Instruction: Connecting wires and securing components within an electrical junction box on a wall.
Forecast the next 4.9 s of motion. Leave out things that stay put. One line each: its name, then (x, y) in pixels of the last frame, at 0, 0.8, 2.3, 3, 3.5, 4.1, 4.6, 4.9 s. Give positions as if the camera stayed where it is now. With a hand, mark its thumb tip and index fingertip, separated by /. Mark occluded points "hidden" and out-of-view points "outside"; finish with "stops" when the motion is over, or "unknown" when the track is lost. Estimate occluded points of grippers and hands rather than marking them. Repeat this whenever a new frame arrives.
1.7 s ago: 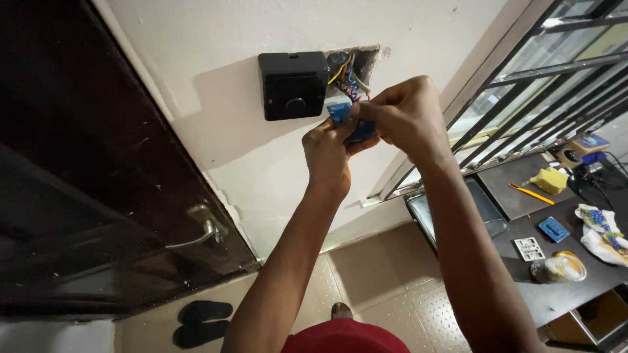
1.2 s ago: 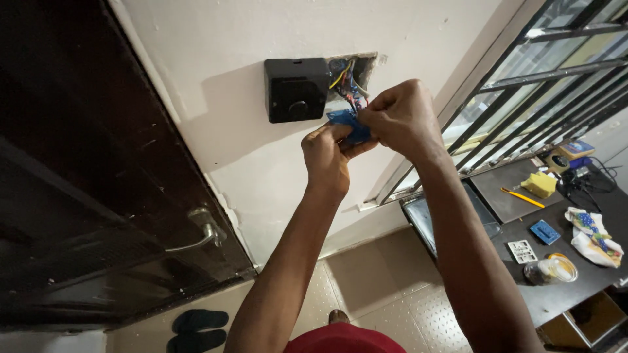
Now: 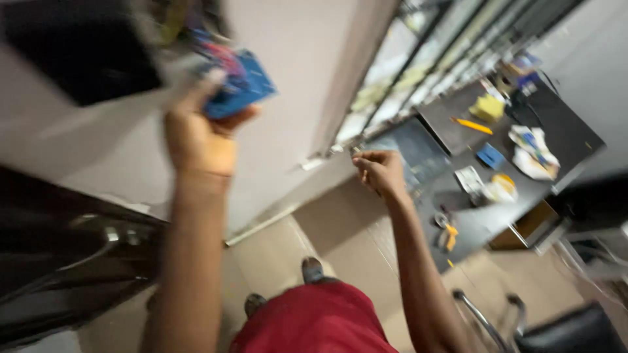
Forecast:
blue switch plate with terminals: (238, 85) (233, 87) (261, 88) (257, 88) (257, 90) (267, 80) (268, 83) (270, 85)
yellow and black screwdriver: hidden (400, 172) (284, 148) (271, 130) (271, 132) (269, 127) (274, 137) (272, 133)
left hand: (216, 75)/(216, 62) (207, 84)/(203, 81) (248, 73)/(251, 70) (247, 75)/(248, 69) (248, 75)/(242, 66) (252, 60)/(252, 61) (253, 64)/(255, 61) (257, 70)/(254, 62)
right hand: (356, 161)/(354, 160) (404, 175)/(412, 172) (281, 160)/(288, 138) (285, 139)/(299, 152) (276, 127)/(298, 165) (263, 139)/(287, 141) (277, 151)/(297, 141) (275, 137)/(283, 155)

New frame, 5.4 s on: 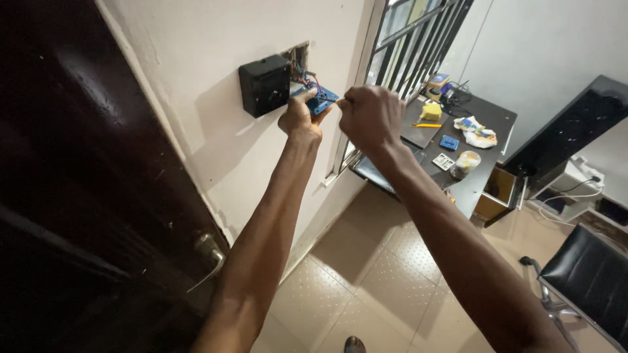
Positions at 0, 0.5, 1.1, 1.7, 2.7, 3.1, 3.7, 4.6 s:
blue switch plate with terminals: (319, 99) (313, 96) (312, 99) (312, 98) (312, 98) (313, 99) (298, 97) (298, 96)
yellow and black screwdriver: (339, 102) (334, 106) (331, 108) (332, 107) (334, 104) (331, 107) (363, 123) (366, 107)
left hand: (313, 88)/(308, 91) (308, 87)/(303, 88) (306, 88)/(301, 87) (307, 89)/(300, 89) (309, 87)/(304, 89) (308, 88)/(304, 92) (305, 98)/(307, 96) (304, 92)/(298, 101)
right hand: (345, 98)/(346, 107) (338, 112)/(345, 119) (336, 101)/(348, 123) (327, 111)/(350, 127) (347, 107)/(350, 114) (335, 112)/(344, 123) (316, 115)/(321, 114) (317, 99)/(323, 100)

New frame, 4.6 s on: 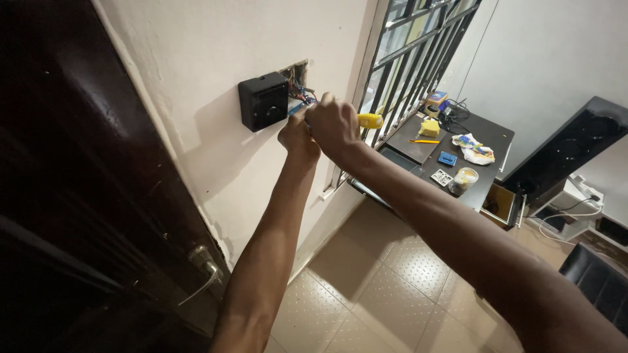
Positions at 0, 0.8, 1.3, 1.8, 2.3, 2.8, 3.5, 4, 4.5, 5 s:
blue switch plate with terminals: (300, 109) (303, 110) (310, 111) (307, 108) (308, 110) (307, 111) (310, 111) (319, 116) (320, 117) (315, 101)
yellow and black screwdriver: (366, 121) (370, 129) (380, 135) (372, 129) (376, 132) (374, 124) (377, 131) (377, 124) (394, 117) (374, 140)
left hand: (306, 106)/(300, 114) (309, 109)/(306, 107) (316, 107)/(309, 105) (305, 113)/(309, 109) (316, 111)/(312, 112) (315, 109)/(311, 108) (316, 109)/(313, 110) (324, 110)/(317, 108) (319, 106)/(316, 106) (304, 105)/(299, 108)
right hand: (319, 112)/(324, 113) (327, 105)/(326, 115) (322, 115)/(331, 119) (321, 122)/(332, 123) (330, 111)/(333, 116) (326, 108)/(329, 115) (333, 114)/(332, 116) (331, 116)/(343, 120) (336, 114)/(350, 121) (332, 108)/(323, 115)

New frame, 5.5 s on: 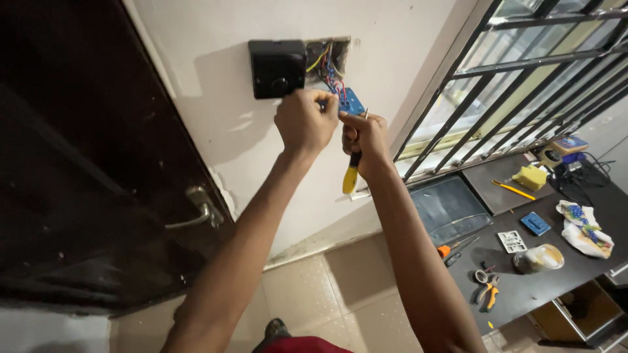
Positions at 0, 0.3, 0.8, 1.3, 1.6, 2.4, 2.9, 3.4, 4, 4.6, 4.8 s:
yellow and black screwdriver: (354, 162) (357, 162) (398, 197) (438, 228) (448, 238) (442, 216) stops
left hand: (335, 96)/(330, 103) (340, 99)/(333, 105) (386, 194)/(380, 202) (445, 224)/(436, 227) (427, 228)/(423, 231) (345, 173)/(347, 173) (329, 95)/(329, 92) (335, 79)/(337, 91) (333, 80)/(336, 82) (334, 82)/(337, 90) (333, 80)/(336, 90)
right hand: (342, 114)/(357, 129) (346, 114)/(353, 126) (413, 152)/(399, 160) (440, 219)/(434, 217) (446, 230)/(444, 230) (392, 193)/(392, 190) (367, 96)/(369, 90) (351, 96)/(346, 82) (349, 92)/(343, 81) stops

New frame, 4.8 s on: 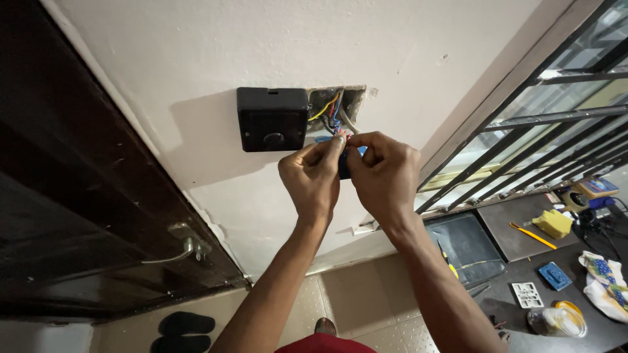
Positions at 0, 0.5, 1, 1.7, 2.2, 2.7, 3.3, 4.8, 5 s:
blue switch plate with terminals: (345, 159) (345, 160) (345, 160) (352, 162) (353, 163) (350, 163) (353, 164) (360, 163) (360, 163)
yellow and black screwdriver: (447, 262) (447, 262) hidden hidden hidden hidden hidden (456, 273) (454, 272)
left hand: (339, 136)/(343, 146) (340, 139)/(342, 143) (340, 138)/(338, 136) (343, 142)/(340, 144) (342, 142)/(340, 144) (341, 141)/(338, 143) (341, 147)/(340, 147) (455, 278)/(445, 261) (439, 277)/(436, 267)
right hand: (352, 150)/(352, 142) (358, 146)/(355, 144) (357, 139)/(365, 147) (372, 157)/(371, 144) (355, 149)/(355, 144) (352, 143)/(348, 146) (362, 154)/(358, 145) (464, 285)/(467, 284) (454, 278)/(463, 272)

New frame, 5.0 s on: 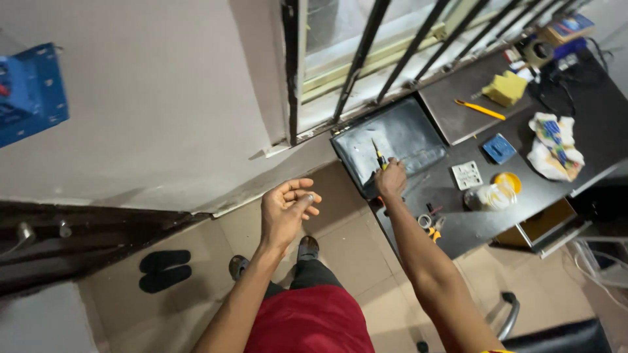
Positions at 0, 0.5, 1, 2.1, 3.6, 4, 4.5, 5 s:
blue switch plate with terminals: (25, 95) (25, 95) (25, 95) (23, 110) (79, 93) (75, 95) (77, 96) (69, 93)
yellow and black screwdriver: (381, 160) (343, 174) (225, 205) (83, 215) outside outside outside outside
left hand: (309, 196)/(310, 183) (258, 192)/(260, 180) (208, 189)/(211, 184) outside/(6, 72) (58, 128)/(79, 58) (52, 130)/(71, 60) (50, 129)/(75, 63) (4, 72)/(45, 56)
right hand: (379, 168)/(389, 159) (347, 177)/(337, 174) (223, 218)/(224, 220) (79, 233)/(85, 202) outside outside outside outside

